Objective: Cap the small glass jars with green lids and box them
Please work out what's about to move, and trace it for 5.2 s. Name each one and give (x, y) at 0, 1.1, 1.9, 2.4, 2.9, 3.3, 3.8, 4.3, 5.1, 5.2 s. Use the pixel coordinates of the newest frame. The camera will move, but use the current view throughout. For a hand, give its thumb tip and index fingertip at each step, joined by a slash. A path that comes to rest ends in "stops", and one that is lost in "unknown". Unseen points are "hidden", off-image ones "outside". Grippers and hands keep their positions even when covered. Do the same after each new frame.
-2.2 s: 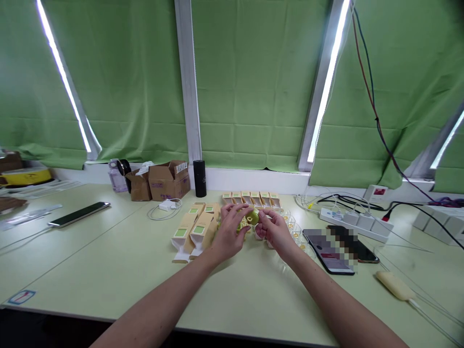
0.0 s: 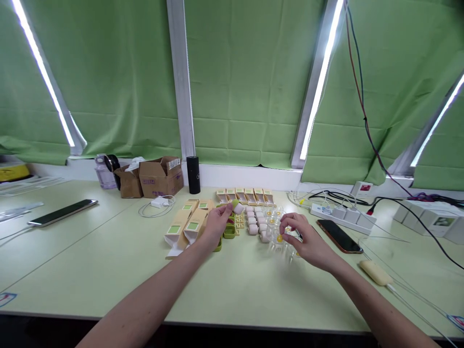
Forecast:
green lid with white insert and yellow loop: (236, 206) (230, 203) (238, 209) (240, 211) (241, 211) (243, 211) (245, 211) (246, 209) (244, 214) (244, 214)
small clear glass jar: (281, 239) (248, 216) (242, 217) (242, 218) (242, 219) (245, 218) (246, 215) (249, 213) (249, 216) (249, 217)
left hand: (218, 204)/(220, 212) (213, 202)/(217, 208) (222, 208)/(223, 212) (226, 212)/(225, 212) (227, 213)/(225, 212) (224, 211)/(225, 207) (230, 219)/(227, 209) (226, 215)/(225, 207) (231, 225)/(228, 209) (230, 225)/(227, 210)
right hand: (265, 235)/(264, 237) (228, 222)/(236, 206) (231, 216)/(238, 210) (231, 216)/(238, 210) (227, 223)/(230, 208) (231, 219)/(232, 208) (231, 218)/(233, 208) (240, 212)/(237, 206) (234, 223)/(240, 204) (239, 216)/(243, 203)

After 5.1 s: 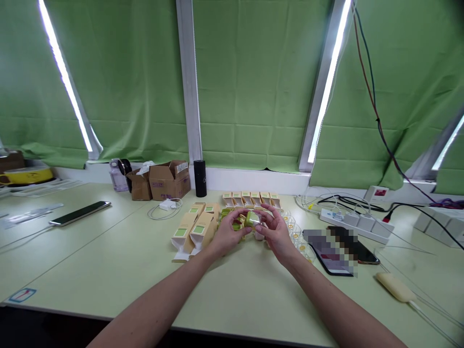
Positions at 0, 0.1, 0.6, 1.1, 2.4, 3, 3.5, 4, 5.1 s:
green lid with white insert and yellow loop: (251, 218) (251, 218) (255, 241) (256, 245) stops
small clear glass jar: (256, 220) (256, 221) (256, 249) (255, 255) stops
small tan carton with green label: (227, 198) (227, 198) (227, 198) (227, 198) (227, 198) (259, 191) (268, 202) (251, 220) (243, 205)
left hand: (237, 229)/(234, 213) (236, 230)/(234, 213) (241, 256)/(243, 240) (242, 252)/(240, 237) (217, 203)/(214, 198) (220, 218)/(235, 194) (231, 220)/(232, 200) (222, 223)/(232, 216) (225, 211)/(219, 201)
right hand: (240, 228)/(247, 208) (245, 220)/(249, 207) (256, 210)/(256, 207) (257, 210)/(255, 207) (258, 208)/(252, 207) (250, 206)/(247, 209) (247, 214)/(253, 202) (248, 225)/(245, 208) (243, 224)/(240, 207)

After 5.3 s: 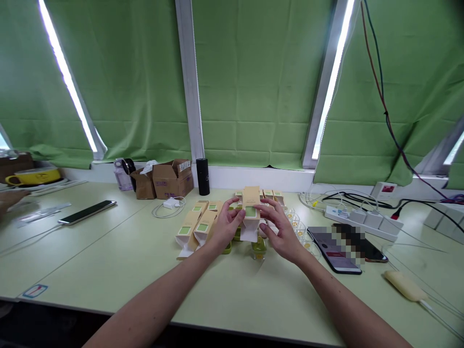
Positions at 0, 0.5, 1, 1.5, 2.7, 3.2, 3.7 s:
left hand: (231, 210)/(225, 202) (236, 223)/(234, 207) (235, 221)/(235, 212) (236, 222)/(236, 213) unknown

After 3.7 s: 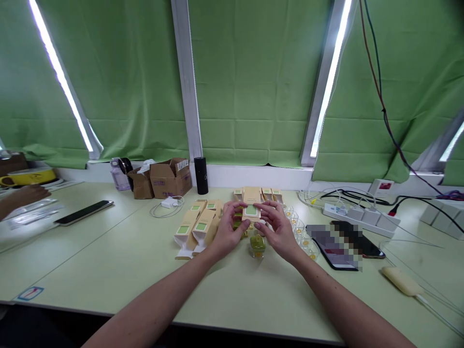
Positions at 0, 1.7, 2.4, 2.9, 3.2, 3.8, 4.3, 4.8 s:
green lid with white insert and yellow loop: (257, 242) (257, 242) (264, 243) (266, 244) (267, 243) (267, 234) (270, 211) (265, 223)
small clear glass jar: (257, 251) (257, 251) (265, 252) (266, 254) (267, 254) (267, 242) (265, 217) (259, 225)
small tan carton with green label: (252, 206) (237, 209) (248, 227) (250, 247) (251, 248) (249, 248) (252, 249) (252, 250)
left hand: (235, 222)/(231, 209) (232, 215)/(220, 200) (233, 233)/(230, 215) (235, 252)/(233, 228) (231, 243)/(233, 247) (226, 230)/(232, 224) (225, 237)/(235, 218) (224, 240)/(235, 218)
right hand: (240, 222)/(239, 207) (246, 219)/(240, 208) (252, 251)/(246, 239) (253, 252)/(248, 242) (254, 252)/(247, 240) (255, 242)/(251, 232) (259, 219)/(258, 208) (251, 229)/(248, 219)

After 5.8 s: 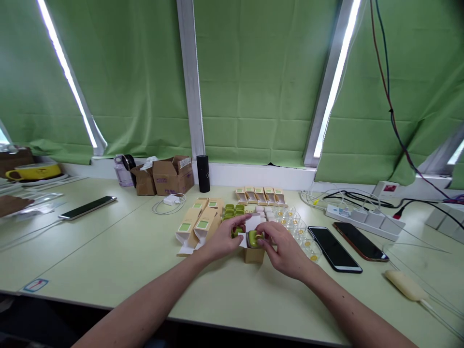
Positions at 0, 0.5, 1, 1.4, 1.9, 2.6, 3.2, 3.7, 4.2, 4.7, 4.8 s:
left hand: (226, 239)/(236, 217) (226, 239)/(237, 217) (226, 240)/(238, 216) (227, 239)/(237, 216) (225, 236)/(239, 218) (236, 237)/(236, 221) (236, 237)/(235, 221) (238, 238)/(232, 220) (235, 239)/(236, 235) stops
right hand: (246, 241)/(241, 240) (243, 235)/(240, 241) (241, 238)/(239, 246) (250, 228)/(244, 232) (253, 224)/(252, 222) (247, 233)/(250, 223) (241, 234)/(246, 225) (239, 236)/(245, 227) (247, 235)/(245, 229) (247, 243)/(247, 243) (247, 244)/(247, 244)

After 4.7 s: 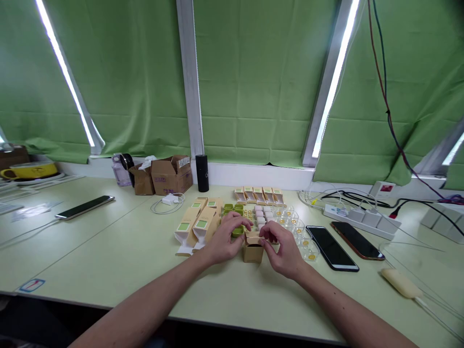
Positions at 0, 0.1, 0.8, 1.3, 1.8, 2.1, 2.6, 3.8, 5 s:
small tan carton with green label: (253, 249) (253, 249) (252, 249) (253, 248) (254, 247) (256, 247) (257, 246) (238, 191) (227, 197)
left hand: (229, 238)/(235, 234) (231, 238)/(235, 235) (231, 245)/(234, 247) (229, 238)/(234, 239) (221, 233)/(229, 234) (223, 236)/(234, 232) (222, 233)/(227, 239) (223, 194)/(228, 180) (211, 204)/(214, 203)
right hand: (245, 242)/(246, 242) (246, 243)/(246, 243) (247, 245)/(246, 248) (251, 250)/(246, 246) (257, 242)/(252, 235) (255, 249)/(247, 238) (259, 231)/(253, 227) (260, 228)/(255, 219) (253, 231)/(247, 222)

